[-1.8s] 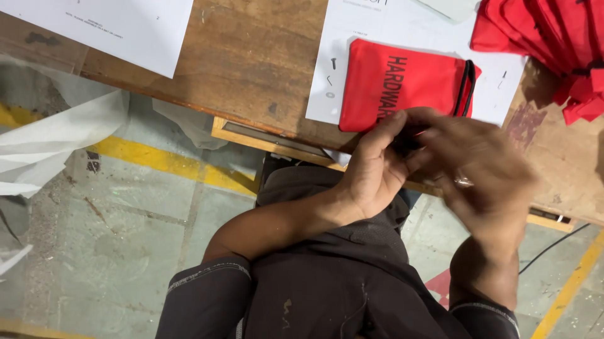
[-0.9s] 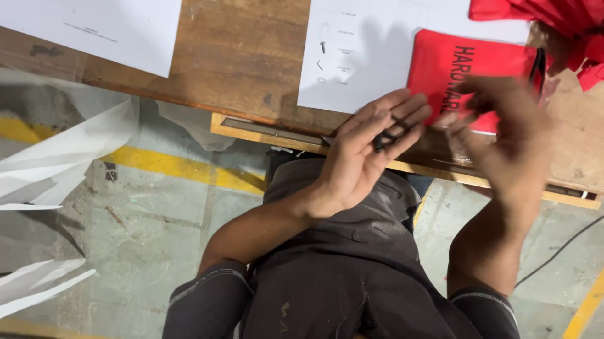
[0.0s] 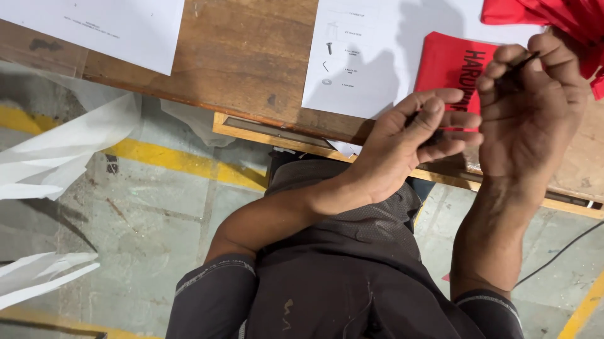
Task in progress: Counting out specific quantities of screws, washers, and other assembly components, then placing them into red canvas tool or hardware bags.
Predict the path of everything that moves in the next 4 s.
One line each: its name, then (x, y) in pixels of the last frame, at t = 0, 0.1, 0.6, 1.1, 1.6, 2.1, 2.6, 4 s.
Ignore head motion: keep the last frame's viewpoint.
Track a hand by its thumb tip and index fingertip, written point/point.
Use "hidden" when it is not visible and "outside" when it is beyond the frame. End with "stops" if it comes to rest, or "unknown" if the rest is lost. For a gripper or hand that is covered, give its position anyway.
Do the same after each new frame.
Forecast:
handful of black screws: (425, 130) (415, 121) (406, 133) (366, 140) (363, 152) (368, 127) (361, 135) (379, 127)
left hand: (428, 106)/(452, 99) (435, 112)/(457, 98) (437, 134)/(436, 131) (365, 132)/(376, 120) (379, 154)/(381, 159) (382, 132)/(377, 91) (369, 139)/(384, 100) (358, 120)/(353, 77)
right hand: (538, 65)/(530, 62) (527, 67)/(509, 66) (487, 91)/(437, 86) (461, 101)/(423, 94) (447, 106)/(400, 93) (425, 105)/(384, 96) (424, 106)/(383, 94) (407, 110)/(378, 102)

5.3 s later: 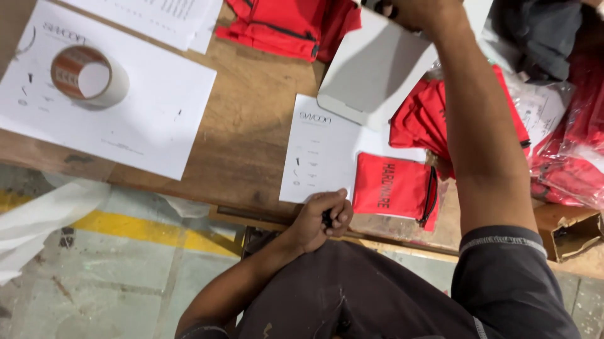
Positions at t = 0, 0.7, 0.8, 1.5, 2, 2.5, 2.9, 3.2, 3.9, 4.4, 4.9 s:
handful of black screws: (327, 218) (323, 215) (321, 215) (326, 218) (324, 204) (333, 191) (337, 185) stops
small bunch of black screws: hidden hidden hidden (433, 21) (385, 159) (379, 170) (374, 174) stops
left hand: (341, 190)/(329, 213) (335, 186)/(324, 210) (335, 186)/(323, 210) (334, 191)/(329, 213) (314, 184)/(335, 180) (330, 179)/(345, 157) (331, 173)/(349, 146) (335, 180)/(351, 148) (340, 178)/(349, 147) (335, 178)/(349, 149) (333, 177)/(349, 149)
right hand: (395, 15)/(391, 5) (391, 13)/(382, 4) outside (449, 1)/(438, 13) (407, 137)/(384, 134) (422, 154)/(371, 143) (411, 155)/(366, 150) (411, 157)/(365, 153) stops

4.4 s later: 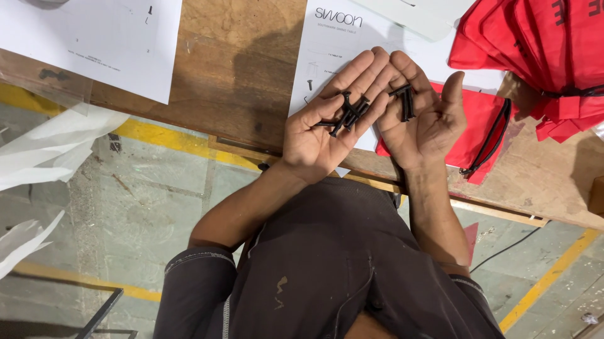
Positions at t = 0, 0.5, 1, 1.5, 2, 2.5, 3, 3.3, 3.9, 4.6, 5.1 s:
handful of black screws: (346, 114) (346, 113) (344, 114) (343, 114) (342, 115) (346, 106) (461, 132) (536, 163) (529, 163) (535, 162) (533, 161)
left hand: (341, 99)/(371, 54) (338, 97)/(371, 54) (333, 97)/(369, 55) (332, 99)/(373, 55) (328, 94)/(376, 54) (328, 85)/(375, 52) (472, 134)/(496, 121) (486, 142)/(519, 128) (457, 135)/(472, 132) (451, 132)/(471, 129) (445, 133)/(467, 128)
right hand: (466, 72)/(395, 64) (467, 74)/(396, 65) (463, 76)/(393, 68) (463, 76)/(394, 68) (462, 74)/(394, 65) (458, 74)/(395, 65) (501, 113)/(467, 92) (595, 155)/(554, 124) (590, 151)/(540, 120) (603, 158)/(543, 117) outside/(542, 114)

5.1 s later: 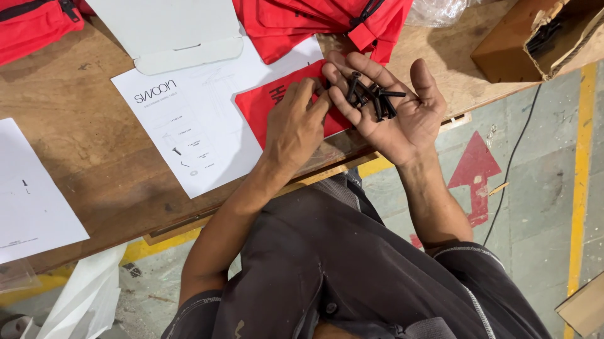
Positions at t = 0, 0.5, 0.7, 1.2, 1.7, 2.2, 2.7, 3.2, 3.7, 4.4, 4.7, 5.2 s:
red HARDWARE zip pouch: (293, 105) (293, 105) (293, 105) (293, 105) (293, 105) (303, 111) (316, 115) (321, 118) (307, 139) (296, 158) (303, 166) (311, 149)
handful of black screws: (374, 97) (372, 99) (372, 99) (371, 100) (371, 101) (386, 100) (368, 95) (359, 93) hidden hidden hidden hidden
left hand: (315, 109)/(324, 95) (315, 112)/(323, 101) (315, 113)/(323, 102) (317, 113)/(323, 104) (317, 114)/(325, 102) (334, 108)/(339, 99) (346, 111)/(355, 105) (338, 109)/(353, 106) (306, 147)/(308, 154) (262, 147)/(235, 112) (264, 138)/(257, 135) (294, 173)/(283, 125)
right hand: (425, 58)/(352, 57) (421, 59)/(351, 59) (420, 60)/(351, 60) (420, 62)/(350, 61) (417, 62)/(350, 62) (394, 77)/(360, 76) (360, 71)/(352, 82) (346, 72)/(347, 85) (367, 160)/(363, 101) (324, 181)/(312, 143) (327, 181)/(315, 157) (345, 143)/(344, 125)

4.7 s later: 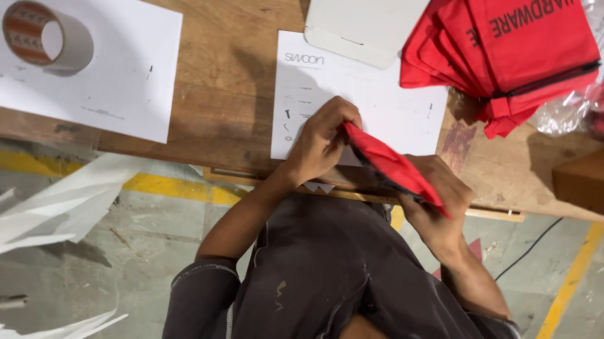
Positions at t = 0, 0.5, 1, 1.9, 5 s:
red HARDWARE zip pouch: (392, 168) (405, 157) (414, 143) (397, 125) (411, 118)
left hand: (356, 131)/(356, 126) (380, 170)/(381, 127) (377, 138)/(371, 106) (365, 123)/(368, 105) (387, 119)/(385, 103)
right hand: (399, 192)/(404, 165) (433, 165)/(440, 149) (445, 155)/(448, 152) (429, 142)/(447, 126) outside

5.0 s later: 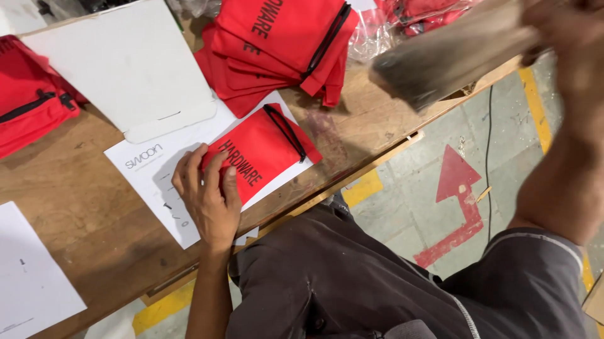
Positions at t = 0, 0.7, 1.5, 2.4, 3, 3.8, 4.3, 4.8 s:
clear plastic bag of small metal parts: (439, 58) (370, 77) (400, 77) (394, 71) (382, 75) stops
left hand: (234, 167)/(224, 155) (233, 169)/(223, 157) (235, 171)/(226, 157) (236, 167)/(222, 154) (230, 165)/(216, 152) (182, 187)/(201, 158) (173, 205)/(191, 169) (198, 214)/(210, 177)
right hand: (512, 12)/(501, 34) (397, 67)/(386, 53) (447, 58)/(428, 55) (418, 54)/(410, 47) (402, 61)/(399, 48) unknown

